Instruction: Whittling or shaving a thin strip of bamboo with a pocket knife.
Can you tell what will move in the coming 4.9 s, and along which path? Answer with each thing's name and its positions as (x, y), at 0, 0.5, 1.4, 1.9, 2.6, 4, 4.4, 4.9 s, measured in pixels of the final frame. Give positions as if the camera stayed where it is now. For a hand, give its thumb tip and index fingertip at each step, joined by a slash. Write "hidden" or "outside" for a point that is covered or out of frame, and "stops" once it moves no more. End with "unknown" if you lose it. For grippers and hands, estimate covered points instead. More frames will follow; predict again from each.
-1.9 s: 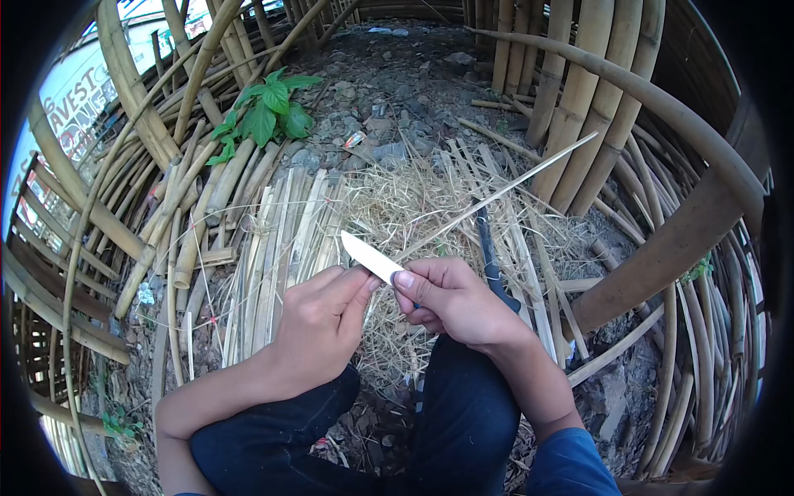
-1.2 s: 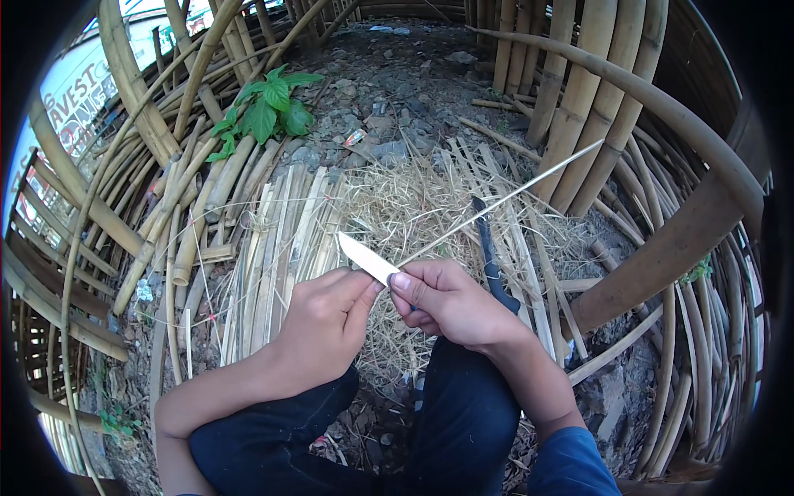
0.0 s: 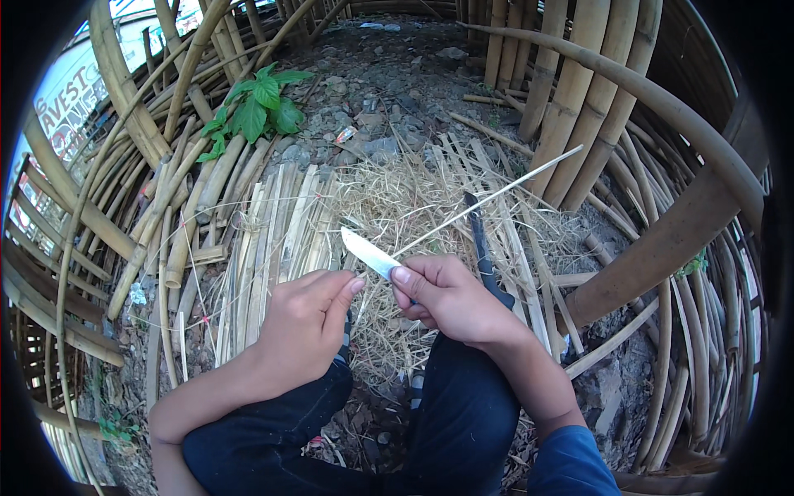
pocket knife with blue handle: (388, 268) (389, 275) (452, 227) (473, 236) (512, 227) (461, 215) (488, 203) (519, 188)
thin pale bamboo strip: (404, 249) (406, 255) (371, 256) (340, 274) (311, 292) (276, 275) (269, 268) (256, 249)
left hand: (353, 284)/(354, 284) (357, 289)/(357, 289) (314, 293)/(315, 292) (281, 305)/(279, 307) (255, 316)/(254, 321) (212, 307)/(212, 311) (201, 301)/(204, 302) (214, 293)/(218, 306)
right hand: (393, 270)/(402, 305) (397, 272)/(403, 307) (457, 231)/(462, 265) (481, 235)/(485, 264) (521, 227)/(518, 252) (456, 222)/(477, 236) (485, 204)/(501, 217) (522, 191)/(523, 218)

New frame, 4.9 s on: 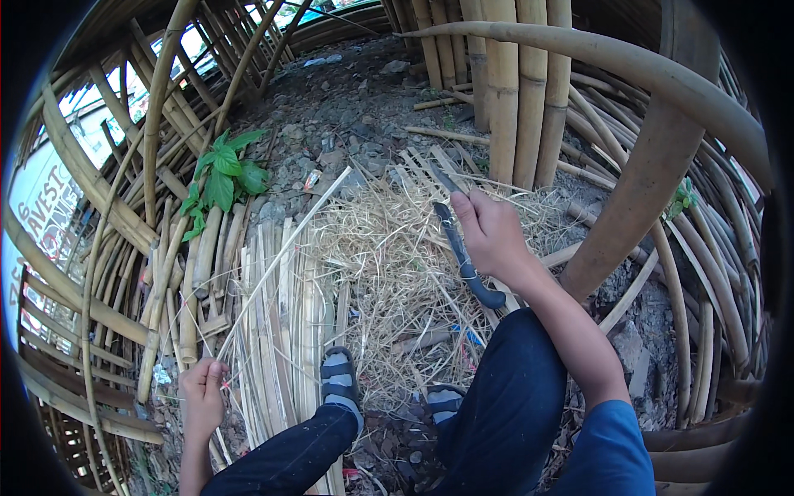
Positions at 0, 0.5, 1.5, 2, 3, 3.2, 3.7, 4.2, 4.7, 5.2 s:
pocket knife with blue handle: (455, 192) (431, 205) (521, 200) (480, 200) (512, 197) (518, 190) (324, 333) (312, 314) (292, 342) (303, 312)
thin pale bamboo strip: (241, 316) (277, 343) (320, 333) (319, 326) (314, 336) (296, 308) (324, 305) (297, 333) (296, 326) (284, 329)
left hand: (214, 362)/(222, 373) (240, 375)/(241, 387) (279, 366)/(286, 370) (291, 354)/(303, 361) (281, 366)/(290, 368) (275, 344)/(287, 346) (291, 344)/(304, 341) (272, 366)/(295, 346) (275, 360)/(291, 358) (267, 362)/(282, 343)
right hand: (456, 196)/(471, 220) (427, 213)/(444, 225) (510, 156)/(500, 168) (470, 155)/(449, 169) (506, 154)/(491, 166) (536, 150)/(501, 165) (324, 340)/(343, 361) (311, 322)/(326, 347) (292, 347)/(311, 370) (307, 314)/(328, 340)

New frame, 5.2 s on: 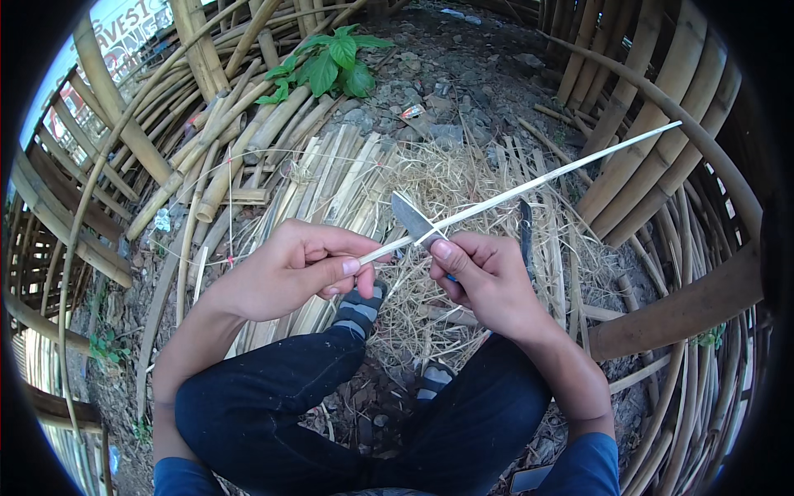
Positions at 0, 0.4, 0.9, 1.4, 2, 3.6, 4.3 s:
pocket knife with blue handle: (429, 236) (447, 233) (419, 248) (472, 220) (400, 271) (456, 244) (572, 208)
thin pale bamboo strip: (402, 243) (399, 239) (427, 231) (402, 237) (420, 248) (411, 245) (377, 246)
left hand: (360, 270)/(386, 256) (344, 269)/(369, 259) (362, 265)/(378, 265) (348, 266)/(364, 265) (370, 272)/(386, 282) (361, 266)/(378, 278) (317, 275)/(332, 284)
right hand: (435, 241)/(436, 278) (448, 239)/(446, 274) (423, 253)/(429, 287) (478, 226)/(476, 260) (403, 273)/(414, 306) (461, 246)/(459, 278) (578, 202)/(566, 228)

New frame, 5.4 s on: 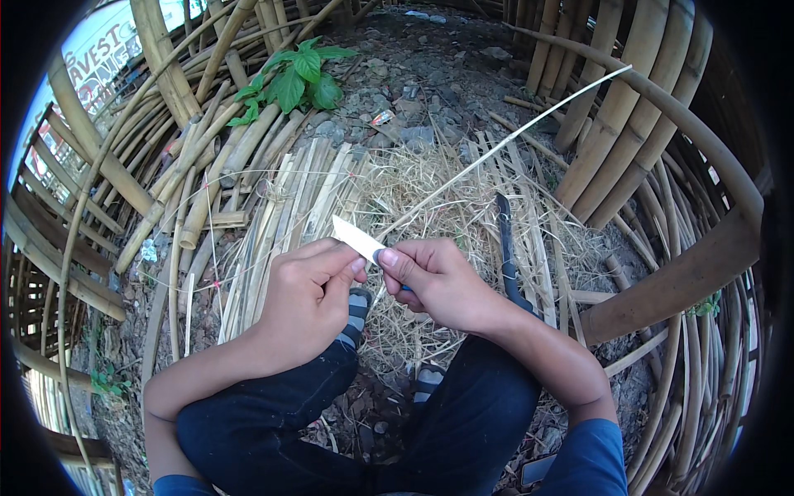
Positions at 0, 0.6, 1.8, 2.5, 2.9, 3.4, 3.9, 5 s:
pocket knife with blue handle: (376, 252) (444, 215) (485, 203) (378, 249) (397, 236) (421, 227) (481, 206) (462, 210)
thin pale bamboo strip: (397, 223) (378, 218) (366, 226) (400, 227) (401, 218) (383, 231) (376, 239) (365, 222)
left hand: (352, 264)/(365, 255) (332, 257)/(345, 236) (302, 264)/(317, 252) (348, 268)/(366, 261) (345, 266)/(362, 258) (338, 266)/(355, 253) (323, 272)/(341, 266) (323, 260)/(339, 261)
right hand: (381, 255)/(391, 291) (446, 211)/(445, 251) (497, 196)/(495, 229) (388, 248)/(399, 279) (403, 236)/(410, 270) (427, 226)/(432, 259) (485, 202)/(484, 235) (463, 217)/(466, 240)

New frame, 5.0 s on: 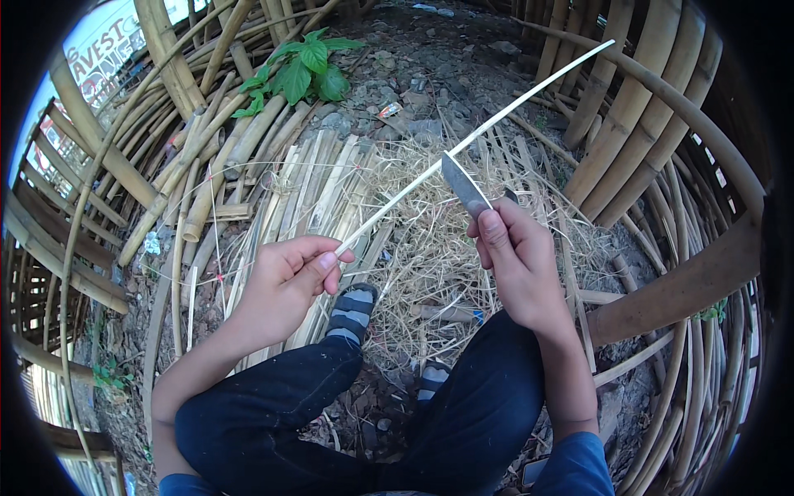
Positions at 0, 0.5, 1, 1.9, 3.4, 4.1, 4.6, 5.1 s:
pocket knife with blue handle: (479, 207) (396, 277) (394, 271) (453, 227) (485, 218) (561, 195) (411, 265) (470, 203)
thin pale bamboo strip: (376, 217) (402, 233) (408, 241) (399, 235) (392, 243) (364, 231) (417, 247) (419, 246)
left hand: (330, 257)/(347, 257) (358, 262)/(378, 259) (366, 273)/(389, 272) (359, 266)/(381, 262) (336, 284)/(360, 282) (315, 276)/(335, 275) (370, 274)/(390, 279) (380, 273)/(395, 280)
right hand: (480, 215)/(482, 239) (382, 294)/(415, 287) (385, 286)/(418, 282) (442, 237)/(469, 247) (482, 224)/(500, 239) (549, 200)/(542, 224) (400, 279)/(423, 266) (459, 213)/(444, 233)

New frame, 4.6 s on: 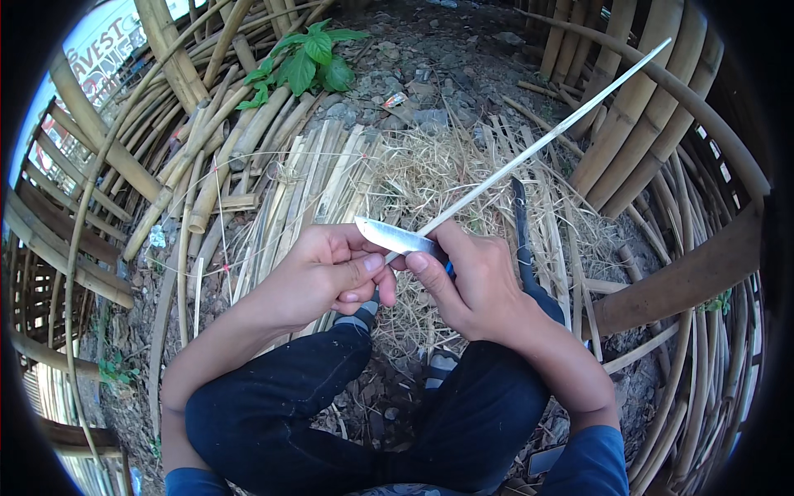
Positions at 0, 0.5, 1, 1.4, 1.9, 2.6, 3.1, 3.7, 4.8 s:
pocket knife with blue handle: (422, 246) (480, 184) (432, 232) (420, 237) (494, 184) (423, 241) (447, 223) (493, 190) (524, 169)
thin pale bamboo strip: (428, 228) (429, 227) (440, 213) (435, 216) (421, 214) (438, 222) (421, 234) (412, 226) (416, 233)
left hand: (382, 255)/(401, 260) (391, 254)/(406, 262) (391, 251)/(406, 254) (389, 254)/(405, 264) (378, 249)/(400, 250) (390, 260)/(411, 273) (380, 264)/(397, 276) (366, 262)/(386, 273) (353, 275)/(373, 287)
right hand: (411, 260)/(434, 247) (470, 193)/(455, 214) (428, 241)/(435, 235) (416, 252)/(435, 239) (476, 204)/(490, 208) (422, 257)/(446, 249) (449, 233)/(468, 237) (486, 203)/(496, 211) (527, 178)/(528, 185)

